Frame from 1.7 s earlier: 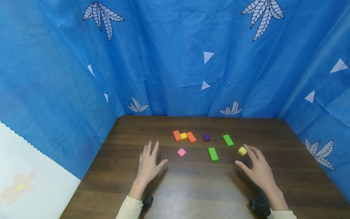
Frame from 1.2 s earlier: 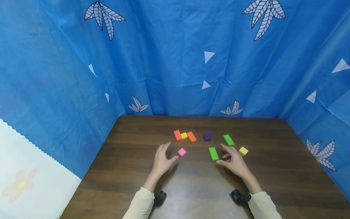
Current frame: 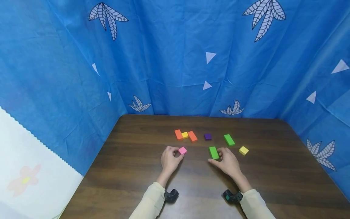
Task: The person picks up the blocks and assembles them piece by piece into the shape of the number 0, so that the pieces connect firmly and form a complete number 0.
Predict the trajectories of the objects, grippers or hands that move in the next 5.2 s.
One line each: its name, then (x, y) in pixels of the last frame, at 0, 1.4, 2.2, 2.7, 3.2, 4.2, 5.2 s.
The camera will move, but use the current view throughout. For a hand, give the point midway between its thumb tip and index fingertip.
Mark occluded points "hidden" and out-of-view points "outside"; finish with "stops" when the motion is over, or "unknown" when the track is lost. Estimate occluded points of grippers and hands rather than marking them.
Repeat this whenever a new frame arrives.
pink square block: (183, 150) (181, 160) (183, 173) (185, 175) stops
green rectangular block: (214, 153) (201, 172) (199, 181) stops
left hand: (181, 154) (179, 165) (181, 177) (183, 178) stops
right hand: (214, 157) (205, 176) (203, 183) (202, 184) (202, 183) (208, 176) (248, 152)

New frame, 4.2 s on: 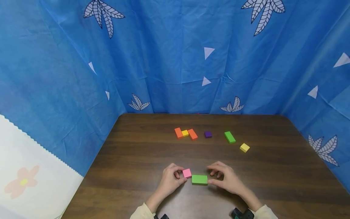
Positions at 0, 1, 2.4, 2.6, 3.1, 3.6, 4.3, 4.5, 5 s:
pale yellow square block: (244, 148) (244, 148) (222, 164) (216, 170) (212, 174) stops
right hand: (209, 175) (249, 150) (225, 168) (219, 174) (215, 179) (214, 180) (214, 179) (222, 170) (238, 135)

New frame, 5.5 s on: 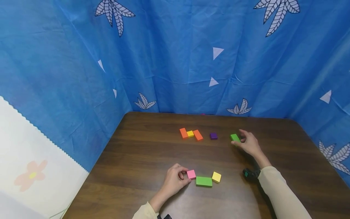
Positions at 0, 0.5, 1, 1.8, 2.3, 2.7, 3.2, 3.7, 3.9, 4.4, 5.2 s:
green rectangular block: (236, 139) (233, 141) (232, 141) (225, 147) (219, 160) (217, 163) stops
right hand: (238, 136) (236, 141) (235, 142) (229, 148) (222, 161) (220, 165) (219, 166) (219, 165) (219, 165) (220, 164) (218, 172)

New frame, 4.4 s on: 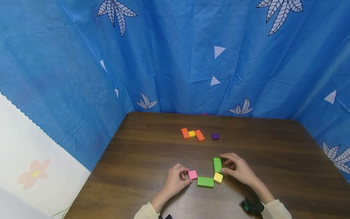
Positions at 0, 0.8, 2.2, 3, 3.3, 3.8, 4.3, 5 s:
orange rectangular block: (185, 133) (185, 133) (185, 133) (186, 133) (186, 133) (184, 137) (186, 147) (191, 160)
left hand: (191, 179) (190, 178) (182, 138) (183, 134) (183, 134) (182, 137) (184, 148) (189, 161)
right hand: (221, 164) (219, 172) unknown

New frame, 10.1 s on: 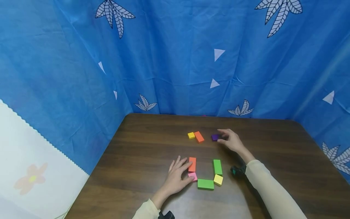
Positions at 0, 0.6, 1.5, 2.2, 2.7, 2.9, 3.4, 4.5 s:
purple square block: (215, 137) (215, 138) (214, 149) (213, 154) stops
right hand: (219, 135) (217, 138) (217, 150) (216, 155) (216, 155) (216, 155) (216, 155) (217, 165)

